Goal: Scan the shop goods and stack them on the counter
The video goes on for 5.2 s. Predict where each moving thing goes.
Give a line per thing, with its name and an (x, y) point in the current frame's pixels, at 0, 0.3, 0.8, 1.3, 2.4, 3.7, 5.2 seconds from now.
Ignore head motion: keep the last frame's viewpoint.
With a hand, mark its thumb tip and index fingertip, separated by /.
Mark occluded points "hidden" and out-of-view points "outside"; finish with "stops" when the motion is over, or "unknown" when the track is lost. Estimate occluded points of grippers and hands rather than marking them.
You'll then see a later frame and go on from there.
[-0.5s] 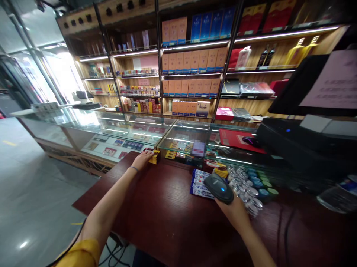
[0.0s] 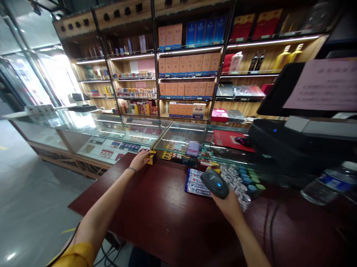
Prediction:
black handheld barcode scanner: (215, 183) (236, 178) (252, 180) (250, 180) (202, 189) (211, 185) (247, 179)
red and yellow snack pack: (211, 167) (211, 167) (211, 167) (212, 165) (168, 162) (146, 153) (147, 152)
left hand: (149, 159)/(152, 153) (169, 161)/(171, 156) (208, 172)/(214, 166) (210, 174)/(216, 170) (166, 165)/(165, 164) (143, 158)/(149, 153) (195, 171)/(197, 164)
right hand: (211, 190)/(213, 180) (229, 186)/(230, 178) (246, 187)/(246, 184) (243, 186)/(244, 183) (202, 199)/(200, 187) (208, 193)/(208, 183) (238, 185)/(241, 187)

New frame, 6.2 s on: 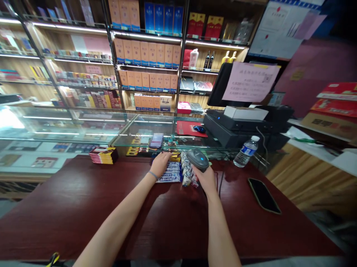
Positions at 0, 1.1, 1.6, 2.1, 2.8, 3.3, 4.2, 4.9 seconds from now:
black handheld barcode scanner: (197, 159) (165, 176) (167, 175) (171, 172) (172, 171) (181, 165) (198, 160) (197, 161)
red and yellow snack pack: (171, 154) (127, 158) (123, 155) (100, 146) (105, 151) (106, 150) (102, 149) (102, 149)
red and yellow snack pack: hidden (168, 155) (168, 155) (168, 155) (168, 155) (168, 155) (173, 154) (156, 155)
left hand: (168, 161)/(174, 156) (126, 162)/(124, 160) (121, 158)/(120, 160) (91, 153)/(94, 147) (103, 157)/(109, 151) (108, 157)/(110, 148) (173, 161)/(177, 155) (153, 161)/(153, 156)
right hand: (192, 165)/(193, 163) (165, 185)/(165, 171) (166, 183)/(166, 171) (167, 178)/(168, 173) (169, 178)/(171, 177) (175, 172)/(177, 170) (193, 167)/(193, 166) (191, 168)/(192, 165)

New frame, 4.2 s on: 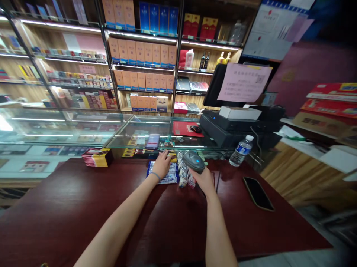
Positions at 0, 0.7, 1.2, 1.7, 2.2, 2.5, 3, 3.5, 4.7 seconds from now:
black handheld barcode scanner: (194, 161) (193, 162) (165, 174) (162, 177) (166, 174) (168, 173) (170, 171) hidden (194, 161)
red and yellow snack pack: (169, 155) (152, 156) (124, 160) (124, 160) (113, 155) (93, 147) (96, 152) stops
left hand: (170, 163)/(173, 156) (149, 163)/(149, 158) (124, 163)/(122, 163) (124, 163)/(122, 163) (112, 159)/(111, 157) (89, 152)/(91, 148) (95, 159)/(100, 155) (101, 160)/(102, 153) (170, 161)/(169, 156)
right hand: (189, 168)/(190, 166) (187, 169)/(188, 165) (163, 183)/(164, 171) (162, 187)/(161, 174) (164, 182)/(164, 171) (164, 180)/(166, 176) (166, 179)/(168, 177) unknown

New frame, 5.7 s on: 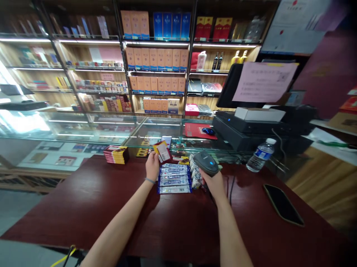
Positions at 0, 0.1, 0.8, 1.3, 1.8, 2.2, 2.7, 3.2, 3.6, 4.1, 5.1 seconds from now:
black handheld barcode scanner: (206, 163) (203, 164) (173, 179) (177, 175) (182, 173) (184, 172) (185, 170) (208, 163) (210, 163) (212, 162) (172, 178)
red and yellow snack pack: (162, 152) (154, 153) (140, 157) (138, 157) (114, 139) (116, 149) stops
red and yellow snack pack: (181, 159) (181, 159) (181, 159) (181, 159) (181, 159) (181, 159) (181, 159) (181, 159) (181, 158) (183, 159) (139, 159)
left hand: (157, 154)/(159, 153) (151, 156)/(152, 157) (140, 161)/(138, 161) (135, 160)/(135, 161) (110, 146)/(111, 141) (113, 155)/(118, 151) (116, 156)/(121, 151) (149, 155)/(152, 150) (176, 162)/(180, 156) (183, 164)/(184, 162) (139, 162)/(139, 162)
right hand: (199, 168)/(200, 169) (196, 169)/(197, 173) (172, 187)/(171, 175) (175, 183)/(175, 173) (178, 179)/(179, 171) (179, 179)/(181, 172) (180, 177)/(182, 173) (200, 169)/(204, 172) (204, 168)/(206, 171) (206, 168)/(207, 168) (172, 186)/(172, 173)

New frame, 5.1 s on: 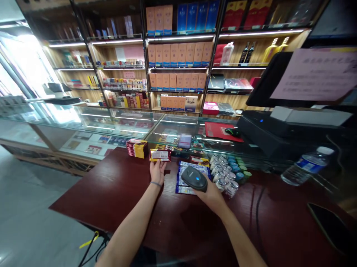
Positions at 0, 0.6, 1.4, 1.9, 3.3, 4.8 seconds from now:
black handheld barcode scanner: (194, 179) (199, 177) (207, 174) (209, 174) (240, 169) (199, 176)
red and yellow snack pack: (160, 155) (160, 154) (135, 142) stops
red and yellow snack pack: (200, 160) (200, 160) (200, 160) (200, 160) (202, 160) (161, 154)
left hand: (159, 158)/(158, 158) (160, 158)/(158, 158) (132, 148)/(140, 144) (137, 147)/(141, 145) (198, 167)/(203, 159) (163, 158)/(161, 157)
right hand: (194, 188)/(194, 174) (197, 186)/(198, 173) (203, 181)/(204, 175) (204, 181)/(205, 174) (231, 174)/(233, 176) (196, 184)/(198, 172)

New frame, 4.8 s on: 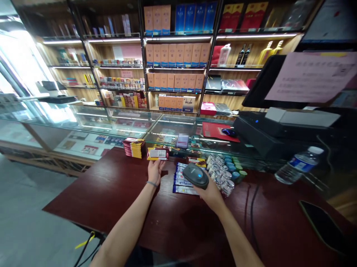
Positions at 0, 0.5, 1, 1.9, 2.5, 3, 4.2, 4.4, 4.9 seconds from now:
black handheld barcode scanner: (196, 176) (195, 178) (199, 175) (203, 174) (229, 167) (236, 168) (232, 168) (225, 169) (191, 179)
red and yellow snack pack: (158, 154) (157, 153) (142, 141) (134, 141) stops
red and yellow snack pack: (197, 160) (197, 160) (197, 160) (197, 160) (197, 160) (199, 160) (192, 156) (167, 151) (155, 154)
left hand: (160, 158)/(158, 157) (159, 158)/(157, 156) (141, 146)/(140, 144) (130, 145)/(138, 142) (164, 153)/(166, 151) (196, 163)/(199, 161) (191, 159)/(193, 155) (169, 157)/(166, 155) (156, 158)/(154, 161)
right hand: (193, 183)/(194, 172) (193, 186)/(193, 174) (196, 183)/(197, 173) (199, 181)/(201, 173) (220, 174)/(223, 177) (226, 173)/(229, 175) (223, 173)/(224, 176) (215, 174)/(216, 177) (190, 187)/(190, 173)

